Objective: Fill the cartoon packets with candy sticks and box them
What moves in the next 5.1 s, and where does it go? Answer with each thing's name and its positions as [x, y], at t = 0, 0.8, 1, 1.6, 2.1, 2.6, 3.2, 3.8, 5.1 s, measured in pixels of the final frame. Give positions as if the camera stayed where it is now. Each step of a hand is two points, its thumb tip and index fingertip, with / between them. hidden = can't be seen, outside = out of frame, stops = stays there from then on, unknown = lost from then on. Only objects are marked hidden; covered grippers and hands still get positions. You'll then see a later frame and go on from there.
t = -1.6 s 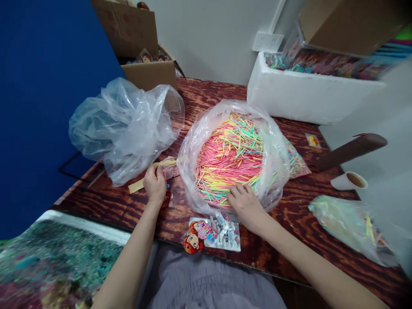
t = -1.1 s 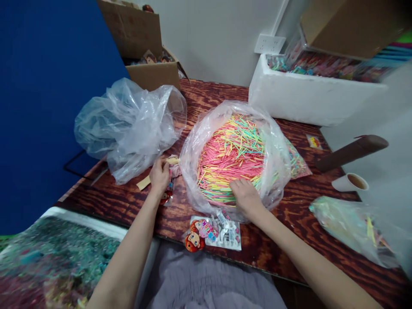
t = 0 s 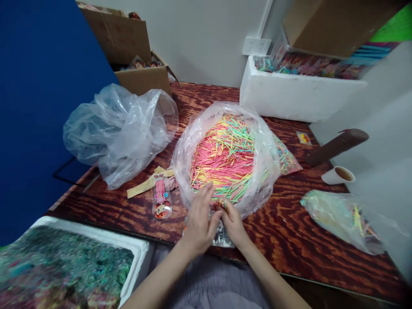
cartoon girl candy packet: [202, 231] [202, 231] [208, 228] [202, 224] [199, 221] [183, 224] [188, 224] [189, 223] [193, 225]
bunch of colorful candy sticks: [221, 204] [224, 205] [223, 208] [228, 210] [231, 208] [231, 209] [232, 208] [232, 198] [208, 188]
left hand: [216, 210]/[215, 189] [210, 182]/[209, 169] [206, 223]/[209, 216] [201, 214]/[203, 217] [199, 213]/[205, 202] [186, 201]/[186, 209] [188, 203]/[191, 204] [186, 202]/[190, 205] [193, 205]/[196, 205]
right hand: [219, 206]/[214, 206] [219, 205]/[216, 207] [217, 209]/[214, 211] [223, 209]/[216, 212] [224, 207]/[218, 209] [225, 207]/[219, 209] [225, 207]/[219, 208] [229, 196]/[225, 197] [201, 187]/[197, 193]

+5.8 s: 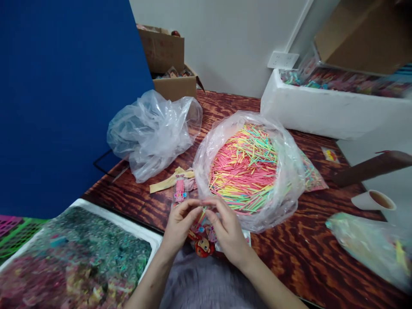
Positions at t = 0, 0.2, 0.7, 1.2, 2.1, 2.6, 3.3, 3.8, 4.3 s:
cartoon girl candy packet: [196, 228] [188, 223] [182, 201] [181, 196] [176, 200] stops
bunch of colorful candy sticks: [202, 215] [193, 210] hidden hidden hidden hidden hidden hidden hidden
bunch of colorful candy sticks: hidden hidden hidden [233, 194] [248, 183] [240, 211] [240, 230] [241, 204] [254, 178]
left hand: [201, 209]/[202, 205] [189, 203]/[188, 200] [179, 178]/[176, 174] [184, 187]/[182, 181] [218, 225]/[229, 217] [222, 203]/[221, 188] [228, 198]/[230, 194] [219, 194]/[230, 198] [228, 193]/[231, 192]
right hand: [207, 211]/[201, 204] [211, 213]/[206, 199] [235, 205]/[232, 201] [236, 197]/[234, 197] [241, 181]/[245, 185] [234, 205]/[236, 210] [228, 217]/[228, 215] [235, 195]/[234, 193] [249, 177]/[244, 177]

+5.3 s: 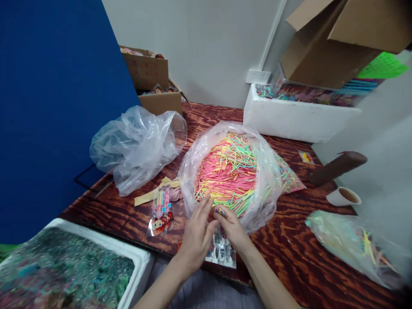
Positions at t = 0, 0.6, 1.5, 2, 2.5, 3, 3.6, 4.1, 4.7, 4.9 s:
cartoon girl candy packet: [216, 250] [212, 249] [213, 247] [206, 243] [192, 239] stops
bunch of colorful candy sticks: [220, 212] [228, 225] [233, 238] [232, 232] [233, 226] [226, 197] [233, 212] stops
left hand: [214, 222]/[216, 203] [208, 234]/[209, 230] [209, 231]/[211, 228] [201, 224]/[203, 229] [197, 220]/[198, 226] stops
right hand: [213, 213]/[209, 216] [218, 228]/[214, 230] [226, 234]/[218, 236] [224, 230]/[218, 232] [226, 225]/[219, 226] [232, 201]/[223, 200] [224, 209]/[218, 208] [223, 212]/[217, 212] stops

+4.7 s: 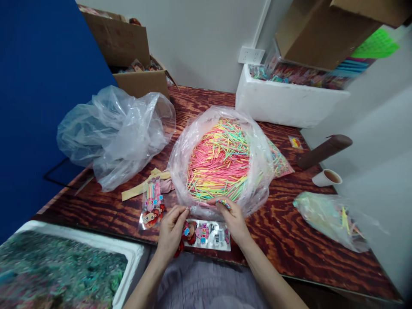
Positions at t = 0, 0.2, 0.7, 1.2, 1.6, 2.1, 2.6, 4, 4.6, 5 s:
cartoon girl candy packet: [185, 233] [185, 232] [190, 232] [192, 231] [186, 230] [176, 232] [154, 210] [152, 202] stops
bunch of colorful candy sticks: [225, 204] [225, 203] [214, 182] [208, 198] [192, 207] [180, 222] [155, 196] hidden hidden hidden
left hand: [187, 211]/[190, 215] [187, 211]/[190, 215] [194, 209]/[197, 214] [196, 211]/[199, 213] [190, 209]/[192, 206] [174, 213]/[178, 210] [146, 190]/[150, 192] [221, 232]/[221, 209] [221, 230]/[226, 213] [206, 229]/[209, 227]
right hand: [216, 202]/[210, 202] [217, 201]/[210, 204] [215, 176]/[209, 179] [203, 198]/[198, 199] [198, 204]/[193, 205] [187, 216]/[181, 205] [214, 191]/[212, 190] unknown

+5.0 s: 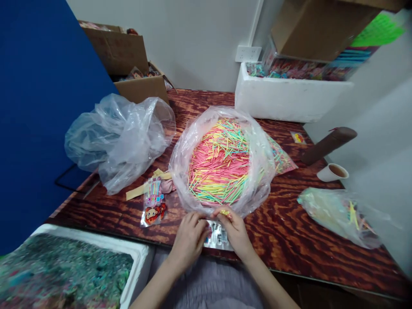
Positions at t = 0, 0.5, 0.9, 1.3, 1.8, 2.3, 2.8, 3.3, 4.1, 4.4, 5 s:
cartoon girl candy packet: [213, 236] [213, 236] [207, 235] [208, 232] [206, 232] [205, 230] [189, 221] [184, 218] stops
bunch of yellow candy sticks: [224, 212] [215, 228] [218, 225] [222, 216] [223, 213] [226, 211] [229, 209] [225, 210] [225, 213] [226, 212] [223, 209]
left hand: [208, 228]/[210, 226] [213, 240]/[214, 214] [204, 228]/[209, 226] [211, 228]/[207, 222] [206, 218]/[206, 219] [206, 215]/[207, 217] [188, 203]/[190, 202] [183, 199]/[180, 203] [177, 205]/[178, 205] [180, 205]/[181, 203] [179, 204]/[181, 203]
right hand: [219, 213]/[214, 217] [212, 231]/[204, 227] [213, 225]/[205, 226] [216, 216]/[209, 216] [217, 213]/[209, 213] [220, 211]/[213, 212] [222, 208]/[217, 211] [219, 211]/[213, 213] [219, 212]/[213, 215] [219, 212]/[214, 214] [216, 209]/[211, 212]

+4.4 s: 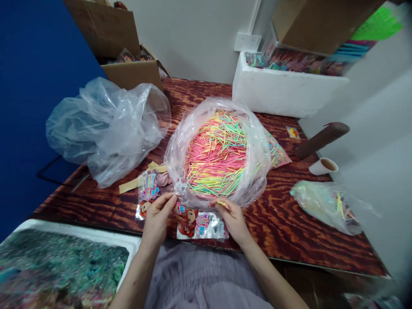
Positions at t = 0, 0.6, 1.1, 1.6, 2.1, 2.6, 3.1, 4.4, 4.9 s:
cartoon girl candy packet: [182, 209] [181, 208] [179, 207] [180, 207] [181, 207] [183, 213] [181, 214] [155, 217] [148, 207]
bunch of yellow candy sticks: [223, 204] [220, 201] [218, 202] [219, 202] [219, 202] [217, 170] [201, 170] [153, 206] [145, 199]
left hand: [177, 198]/[178, 196] [175, 197]/[178, 196] [174, 197]/[176, 197] [175, 198]/[176, 196] [175, 197]/[177, 195] [183, 200]/[188, 199] [180, 202]/[185, 202] [157, 208]/[160, 201] [145, 187]/[149, 188]
right hand: [217, 204]/[211, 206] [213, 201]/[208, 204] [211, 202]/[206, 204] [212, 203]/[207, 206] [212, 202]/[207, 204] [217, 166]/[214, 169] [202, 162]/[200, 165] [164, 208]/[152, 183] [229, 189]/[224, 190]

